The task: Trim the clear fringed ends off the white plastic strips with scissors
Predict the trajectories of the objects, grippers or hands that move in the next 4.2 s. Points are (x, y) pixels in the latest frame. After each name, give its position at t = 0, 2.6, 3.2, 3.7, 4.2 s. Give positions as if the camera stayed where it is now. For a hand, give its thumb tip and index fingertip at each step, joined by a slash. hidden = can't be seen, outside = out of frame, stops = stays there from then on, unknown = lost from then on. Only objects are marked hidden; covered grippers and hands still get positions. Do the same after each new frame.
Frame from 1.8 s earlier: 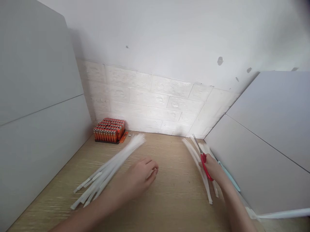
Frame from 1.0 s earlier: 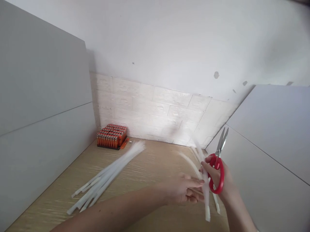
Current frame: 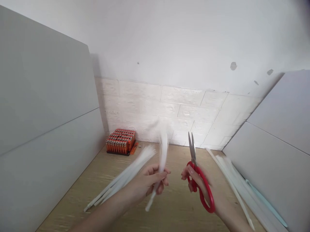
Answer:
red-handled scissors: (195, 166) (182, 183) (181, 186) (180, 187) hidden
white fringed plastic strip: (161, 169) (154, 162) (158, 170) (158, 171) (162, 178)
left hand: (170, 172)/(169, 174) (159, 163)/(160, 170) (165, 171)/(164, 181) (167, 173)/(164, 182) (171, 178)/(169, 191)
right hand: (187, 166)/(184, 175) (178, 190)/(172, 194) (178, 194)/(170, 199) (176, 196)/(170, 197) unknown

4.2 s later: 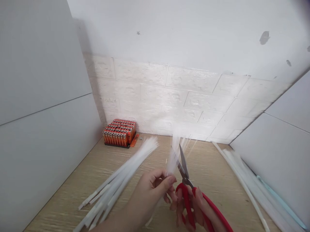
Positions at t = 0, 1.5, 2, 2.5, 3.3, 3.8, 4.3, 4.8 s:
red-handled scissors: hidden (184, 188) (186, 186) (187, 179) (200, 170) (237, 169) (238, 176) (239, 173)
white fringed plastic strip: (168, 177) (168, 179) (156, 163) (135, 161) (132, 177) stops
left hand: (178, 176)/(176, 190) (178, 178)/(174, 193) (165, 161)/(161, 172) (140, 154)/(136, 163) (142, 157)/(136, 151) unknown

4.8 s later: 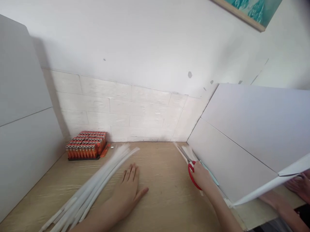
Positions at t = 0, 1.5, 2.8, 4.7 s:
red-handled scissors: (191, 164) (204, 164) (180, 165) (145, 180)
white fringed plastic strip: (189, 164) (189, 171) (138, 173) (126, 171)
left hand: (146, 186)/(139, 168) (197, 165)/(199, 175) (141, 169)/(145, 175) (133, 168)/(132, 177)
right hand: (190, 166)/(193, 169) (195, 166)/(198, 166) (179, 162)/(172, 172) (146, 183)/(136, 201)

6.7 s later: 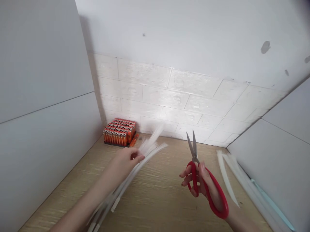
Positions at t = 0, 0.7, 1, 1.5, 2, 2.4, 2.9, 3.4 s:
red-handled scissors: (196, 163) (203, 163) (245, 177) (242, 198) (298, 198) outside outside outside
white fringed plastic strip: (227, 180) (227, 180) (227, 180) (234, 189) (265, 192) outside (280, 155) (174, 181)
left hand: (145, 155)/(140, 164) (150, 160)/(149, 165) (156, 166)/(155, 172) (158, 171)/(157, 177) (159, 171)/(157, 178) (161, 174)/(157, 182) (192, 190)/(194, 204) (185, 171)/(191, 177)
right hand: (200, 162)/(183, 171) (192, 165)/(198, 172) (238, 180)/(254, 195) (243, 201)/(247, 209) (270, 196)/(280, 205) outside outside outside

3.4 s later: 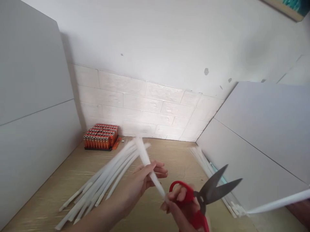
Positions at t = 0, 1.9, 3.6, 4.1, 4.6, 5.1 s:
red-handled scissors: (200, 198) hidden (156, 178) stops
white fringed plastic strip: (151, 171) (141, 161) (142, 167) stops
left hand: (157, 161)/(163, 166) (145, 160)/(147, 166) (147, 165)/(147, 174) (149, 167)/(148, 176) stops

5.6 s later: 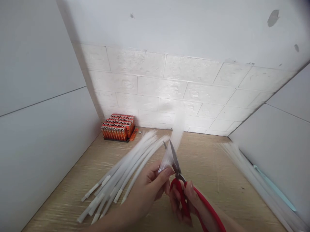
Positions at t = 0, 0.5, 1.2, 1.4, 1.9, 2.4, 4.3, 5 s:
red-handled scissors: (179, 177) (180, 177) (179, 176) (178, 178) (189, 174) (185, 175) (184, 175) (197, 161)
white fringed plastic strip: (165, 166) (164, 166) (162, 164) (156, 158) (155, 154) (172, 168) (172, 168) (127, 162)
left hand: (174, 168)/(173, 179) (173, 168)/(172, 178) (170, 162)/(169, 173) (165, 157)/(161, 169) (155, 151)/(162, 159) (171, 169)/(174, 181) (173, 169)/(176, 182) (140, 153)/(133, 159)
right hand: (173, 195)/(168, 197) (174, 196)/(168, 197) (173, 194)/(168, 194) (175, 190)/(170, 192) (187, 186)/(181, 190) (181, 192)/(176, 193) (177, 189)/(174, 192) (195, 167)/(185, 176)

